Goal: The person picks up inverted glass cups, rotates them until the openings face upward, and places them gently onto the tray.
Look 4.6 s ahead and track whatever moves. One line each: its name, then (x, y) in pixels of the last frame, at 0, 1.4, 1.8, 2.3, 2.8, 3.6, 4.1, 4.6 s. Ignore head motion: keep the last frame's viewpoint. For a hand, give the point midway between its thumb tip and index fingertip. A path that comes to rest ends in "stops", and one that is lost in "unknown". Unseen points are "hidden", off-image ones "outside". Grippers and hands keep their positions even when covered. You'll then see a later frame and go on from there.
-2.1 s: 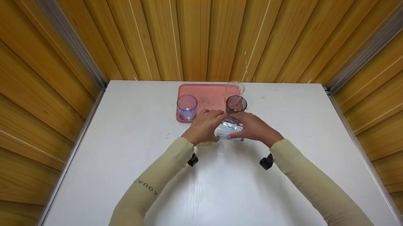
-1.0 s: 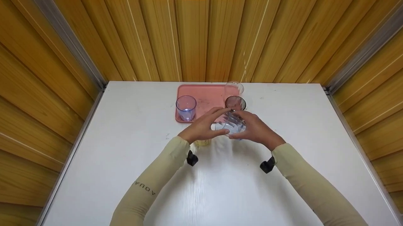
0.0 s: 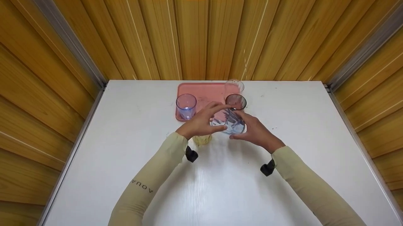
pale blue-gray glass cup: (227, 121) (218, 116) (214, 113) (207, 109) (201, 103) (195, 98) (192, 96) (191, 95)
left hand: (233, 120) (223, 116) (219, 113) (213, 108) (208, 103) (203, 98) (200, 97) (199, 96)
right hand: (234, 126) (228, 125) (224, 126) (220, 130) (217, 132) (212, 130) (208, 129) (205, 127)

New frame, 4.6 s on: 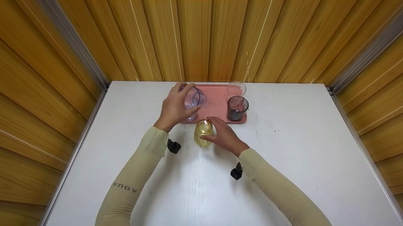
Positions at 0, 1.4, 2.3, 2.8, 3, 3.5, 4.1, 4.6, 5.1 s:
pale blue-gray glass cup: (193, 97) (195, 97) (195, 95) (196, 93) (196, 92) (196, 91) stops
yellow glass cup: (204, 134) (221, 137) stops
left hand: (202, 98) (202, 98) (204, 95) (204, 93) (205, 93) (205, 91) stops
right hand: (207, 129) (226, 132) (221, 136) stops

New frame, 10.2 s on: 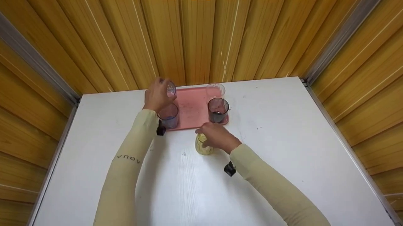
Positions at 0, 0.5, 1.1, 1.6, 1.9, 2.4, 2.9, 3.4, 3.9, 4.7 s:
left hand: (178, 91) (176, 92) (176, 92) (177, 92) (176, 93) (176, 94) (176, 94) (178, 94) (180, 95) (181, 101)

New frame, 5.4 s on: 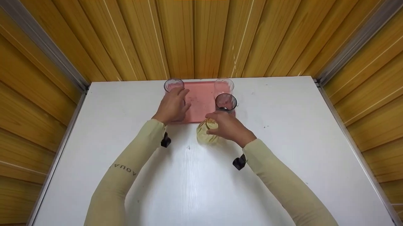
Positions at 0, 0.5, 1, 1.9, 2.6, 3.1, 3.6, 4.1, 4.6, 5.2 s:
yellow glass cup: (208, 132) (209, 129) (208, 124) (206, 118) (206, 118) (205, 118) (205, 121) (204, 125) (206, 127) (206, 130)
left hand: (193, 100) (198, 106) (199, 111) (202, 121) (204, 121) (204, 122) (205, 123) (205, 127) (206, 129) (204, 131)
right hand: (209, 127) (212, 124) (212, 120) (212, 116) (212, 115) (213, 117) (212, 121) (210, 123) (211, 126) (209, 129)

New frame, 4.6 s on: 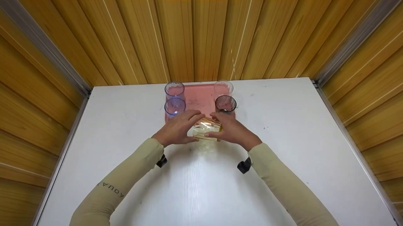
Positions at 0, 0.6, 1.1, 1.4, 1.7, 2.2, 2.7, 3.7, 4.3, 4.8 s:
yellow glass cup: (206, 129) (206, 131) (207, 131) (208, 130) (209, 128) (209, 124) (209, 123) (206, 119) (203, 114) (202, 111)
left hand: (206, 131) (205, 133) (206, 133) (208, 131) (209, 126) (209, 118) (210, 120) (212, 115) (214, 111) (213, 108)
right hand: (211, 127) (209, 131) (209, 132) (210, 130) (211, 129) (211, 126) (212, 127) (214, 124) (218, 128) (219, 129)

